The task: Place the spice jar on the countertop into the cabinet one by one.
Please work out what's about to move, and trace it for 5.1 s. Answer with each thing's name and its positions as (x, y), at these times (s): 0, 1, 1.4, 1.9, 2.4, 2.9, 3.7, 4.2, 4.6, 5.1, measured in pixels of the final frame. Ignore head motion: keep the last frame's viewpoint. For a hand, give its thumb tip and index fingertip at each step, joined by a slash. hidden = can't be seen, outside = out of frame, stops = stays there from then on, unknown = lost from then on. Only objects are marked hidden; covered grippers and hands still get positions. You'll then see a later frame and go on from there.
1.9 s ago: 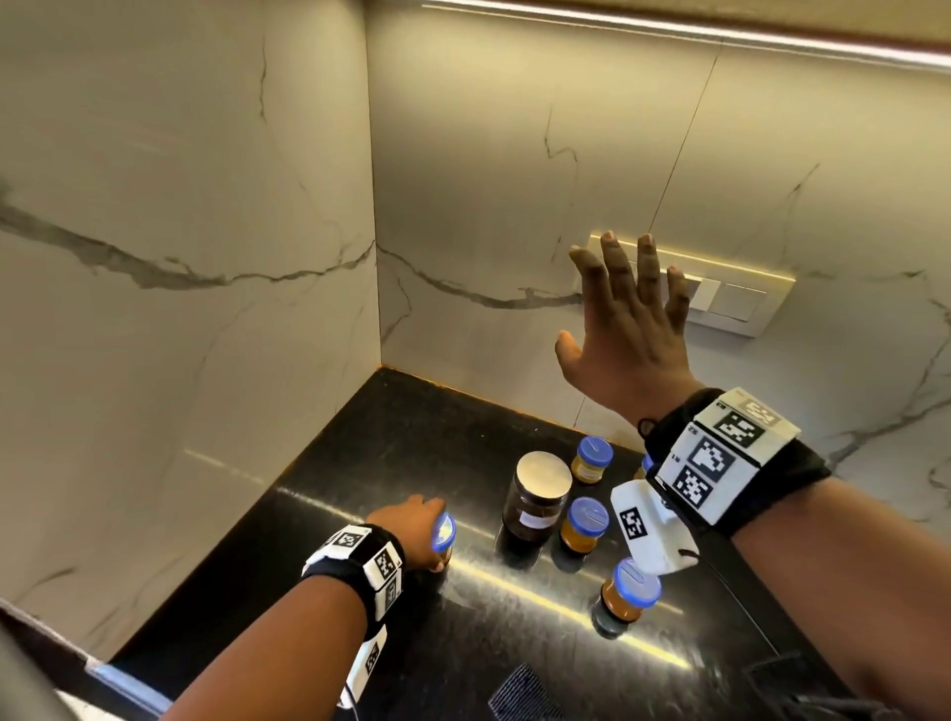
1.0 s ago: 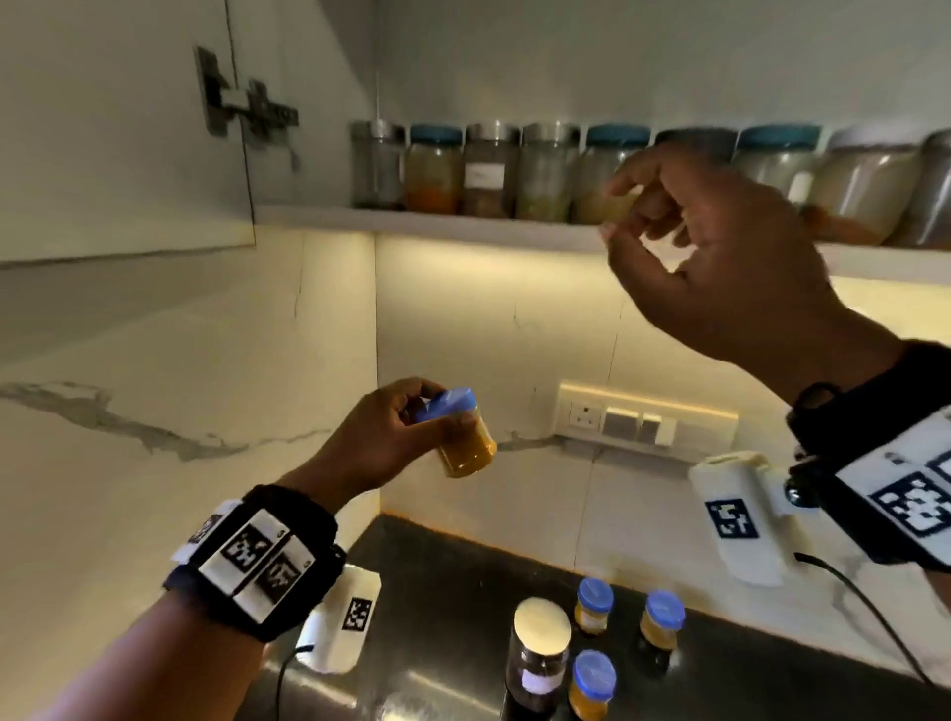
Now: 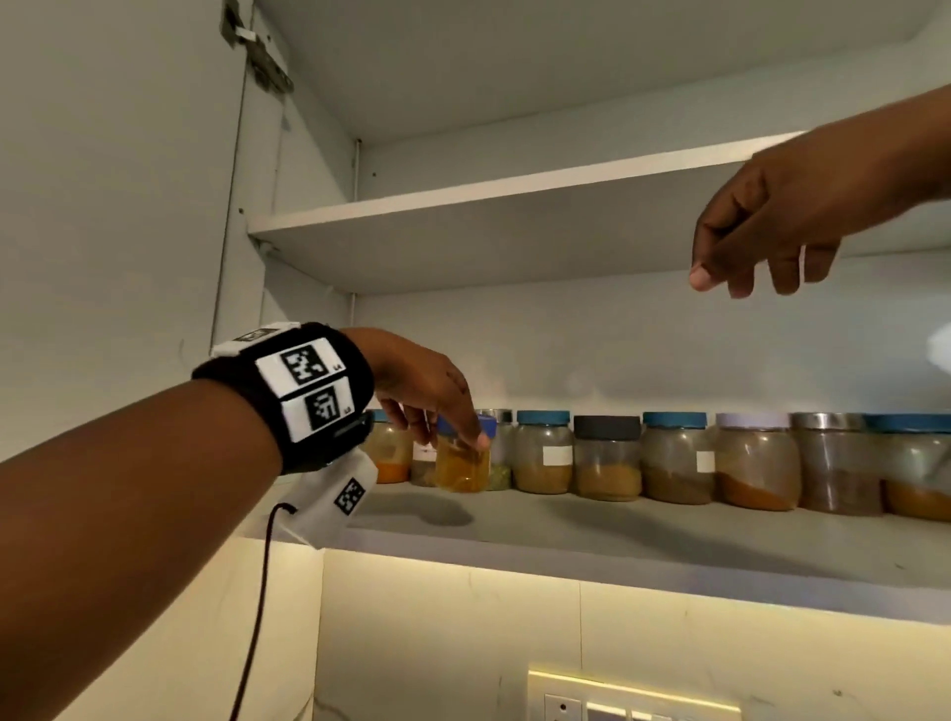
small blue-lidded jar of yellow spice: (464, 455) (481, 491) (474, 479) stops
left hand: (485, 440)/(470, 428) (409, 416)/(390, 415) (442, 411)/(427, 413) (466, 405)/(452, 405) (515, 406)/(504, 403) (620, 649)/(608, 661) outside outside outside outside
right hand: (730, 286)/(702, 299) (443, 460)/(457, 462) (469, 466)/(461, 463) (499, 494)/(479, 450) (579, 487)/(557, 436) (695, 680)/(677, 575) (701, 669)/(724, 627) (692, 642)/(721, 576) (699, 641)/(717, 573) (709, 674)/(727, 647)

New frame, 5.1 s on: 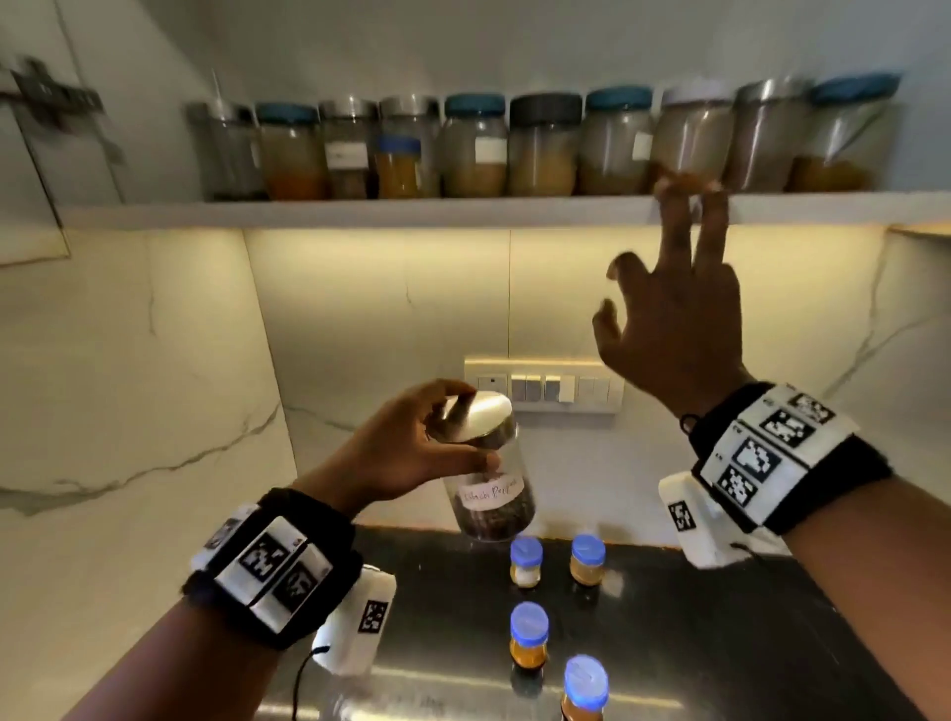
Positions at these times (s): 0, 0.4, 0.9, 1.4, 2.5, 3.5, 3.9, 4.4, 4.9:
steel-lidded black pepper jar: (486, 467) (506, 56) (542, 68) (526, 115) (518, 108) (512, 126) (516, 117) (483, 137) (446, 140)
left hand: (498, 466)/(480, 391) outside outside/(526, 49) (555, 66)/(524, 89) (392, 207)/(392, 195) (434, 87)/(414, 95) (424, 42)/(410, 50) outside outside
right hand: (613, 301)/(632, 283) (600, 304)/(625, 282) (649, 159)/(653, 182) (678, 180)/(659, 190) (597, 44)/(586, 65) (486, 60)/(477, 65) outside (479, 101)/(483, 117) (491, 135)/(477, 142)

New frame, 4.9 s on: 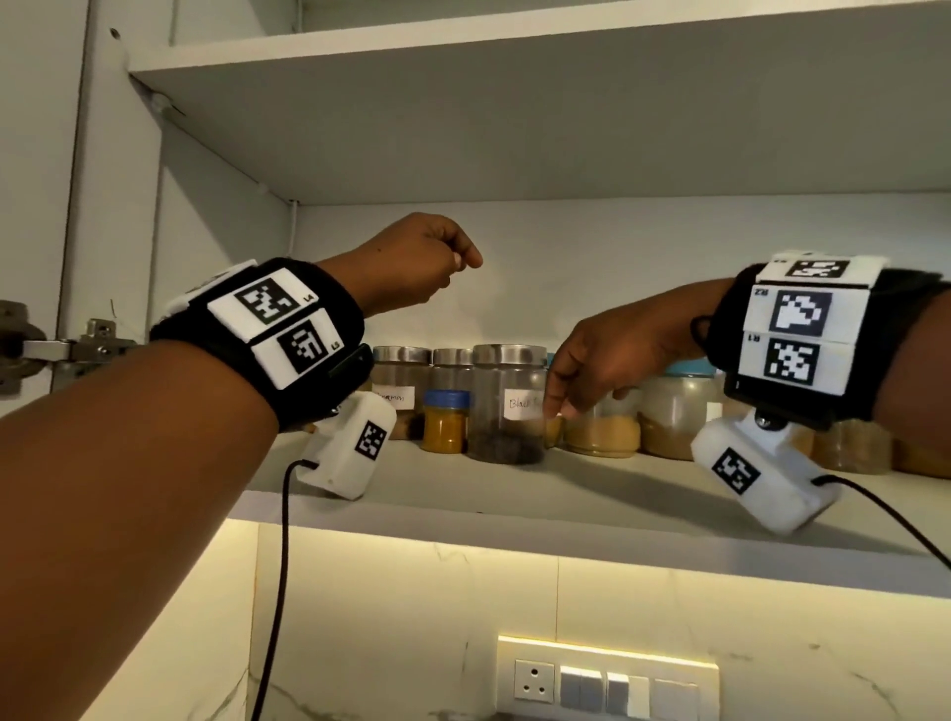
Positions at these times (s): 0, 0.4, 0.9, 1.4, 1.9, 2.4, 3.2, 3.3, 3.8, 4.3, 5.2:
small blue-lidded jar of orange spice: hidden hidden outside outside outside outside outside outside (928, 602) (670, 344) (635, 456)
left hand: (455, 257)/(480, 262) (547, 267)/(546, 270) outside outside outside outside outside outside outside/(925, 499) (763, 311)/(674, 288) (703, 426)/(640, 414)
right hand: (564, 413)/(545, 416) (694, 379)/(677, 385) (729, 676)/(695, 619) outside outside outside outside outside outside unknown

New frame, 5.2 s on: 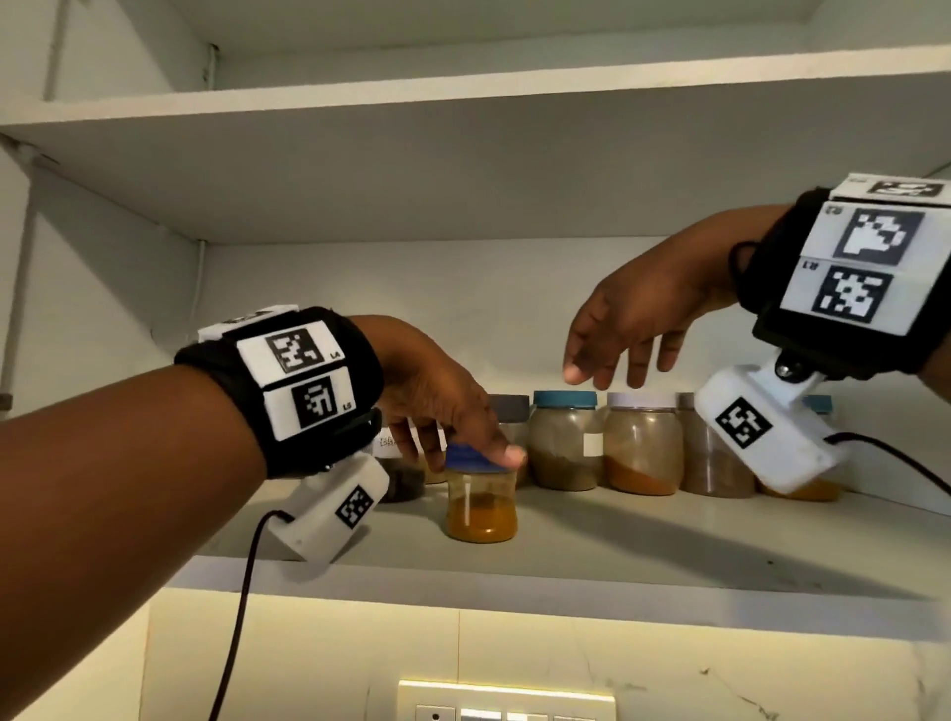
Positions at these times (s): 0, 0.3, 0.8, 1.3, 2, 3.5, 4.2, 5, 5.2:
small blue-lidded jar of orange spice: (481, 494) (481, 499) (461, 470) (448, 464) stops
small blue-lidded jar with a little brown spice: outside outside outside outside outside outside outside (876, 382) (660, 244)
left hand: (518, 466)/(497, 451) (453, 363)/(425, 376) (435, 306)/(427, 321) (413, 292)/(407, 312) outside outside outside (392, 337)/(413, 347) (433, 239)/(424, 261)
right hand: (565, 384)/(575, 382) (446, 442)/(462, 462) (447, 471)/(433, 481) (483, 477)/(478, 476) outside outside outside (899, 482)/(758, 286) (647, 274)/(608, 212)

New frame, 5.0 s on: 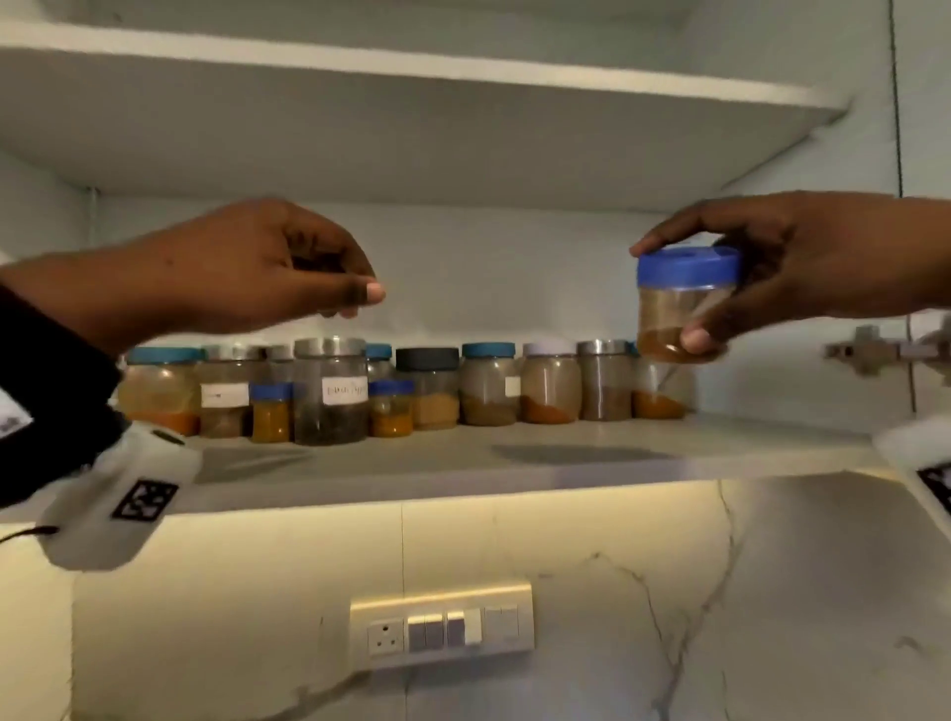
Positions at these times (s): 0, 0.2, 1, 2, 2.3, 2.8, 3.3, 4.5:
small blue-lidded jar with a little brown spice: (685, 305) (561, 210) (465, 403) (479, 407) (476, 407) (477, 405) (490, 406) (475, 401)
left hand: (384, 281)/(388, 293) (393, 204)/(381, 223) (429, 345)/(427, 352) (476, 392)/(493, 386) (474, 387)/(483, 384) (475, 382)/(473, 381) (479, 388)/(478, 381) (479, 379)/(460, 374)
right hand: (688, 352)/(629, 249) (560, 240)/(531, 191) (491, 420)/(452, 383) (635, 444)/(626, 426) (646, 462)/(634, 441) (612, 395)/(614, 392) (624, 299)/(627, 305) (609, 322)/(609, 332)

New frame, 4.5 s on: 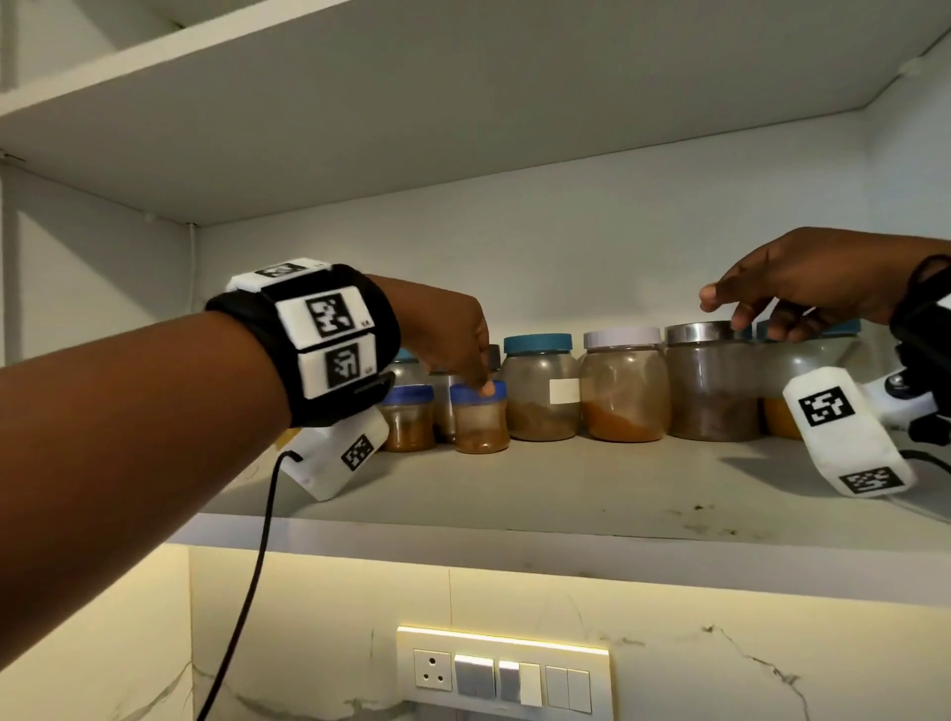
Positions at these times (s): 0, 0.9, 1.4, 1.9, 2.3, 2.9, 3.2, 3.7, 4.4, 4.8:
small blue-lidded chicken masala jar: hidden outside outside outside outside outside outside (211, 641) (441, 402) (539, 385)
left hand: (497, 386)/(473, 380) outside outside outside outside outside outside outside/(345, 464) (438, 375)/(478, 331) (576, 360)/(545, 338)
right hand: (700, 296)/(707, 311) (435, 385)/(439, 412) outside outside outside outside outside outside (755, 197)/(776, 198) (743, 239)/(745, 252)

